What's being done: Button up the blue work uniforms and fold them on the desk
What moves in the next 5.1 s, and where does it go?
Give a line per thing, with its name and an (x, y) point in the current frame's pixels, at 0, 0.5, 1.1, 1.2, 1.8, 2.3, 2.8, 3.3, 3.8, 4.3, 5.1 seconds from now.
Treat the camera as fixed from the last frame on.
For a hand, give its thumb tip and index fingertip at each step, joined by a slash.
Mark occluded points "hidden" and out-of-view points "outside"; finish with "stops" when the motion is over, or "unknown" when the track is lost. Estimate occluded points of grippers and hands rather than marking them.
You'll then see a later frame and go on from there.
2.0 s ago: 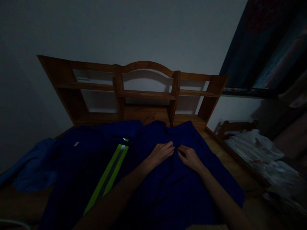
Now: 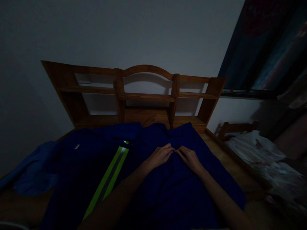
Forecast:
left hand: (172, 152)/(176, 150) (172, 152)/(175, 151) (171, 151)/(175, 151) (171, 151)/(175, 151) (173, 150)/(175, 151) (173, 150)/(174, 152) (164, 140)/(165, 144) (161, 142)/(166, 136) (176, 155)/(178, 154) (175, 155)/(175, 154) (174, 154)/(175, 153)
right hand: (178, 152)/(177, 154) (177, 152)/(176, 154) (177, 153)/(177, 155) (177, 153)/(177, 155) (178, 152)/(177, 154) (178, 151)/(178, 153) (177, 152)/(176, 147) (183, 158)/(180, 154) (188, 154)/(184, 150) (190, 151)/(189, 151) (189, 151)/(189, 152)

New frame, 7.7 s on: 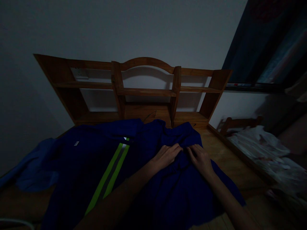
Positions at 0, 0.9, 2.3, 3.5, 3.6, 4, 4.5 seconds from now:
left hand: (175, 153)/(184, 151) (176, 152)/(184, 150) (180, 153)/(185, 150) (172, 141)/(173, 139) (178, 145)/(178, 140) (184, 155)/(184, 149) (182, 152)/(184, 150)

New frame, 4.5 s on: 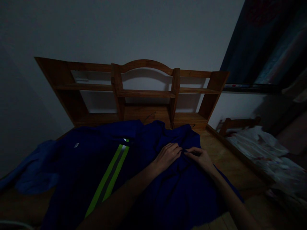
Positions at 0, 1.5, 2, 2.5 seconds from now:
dark blue work shirt: (178, 175) (178, 175) (174, 168) (155, 170)
right hand: (186, 154)/(186, 153) (185, 154)/(184, 153) (216, 143)/(219, 142) (158, 168)/(160, 149)

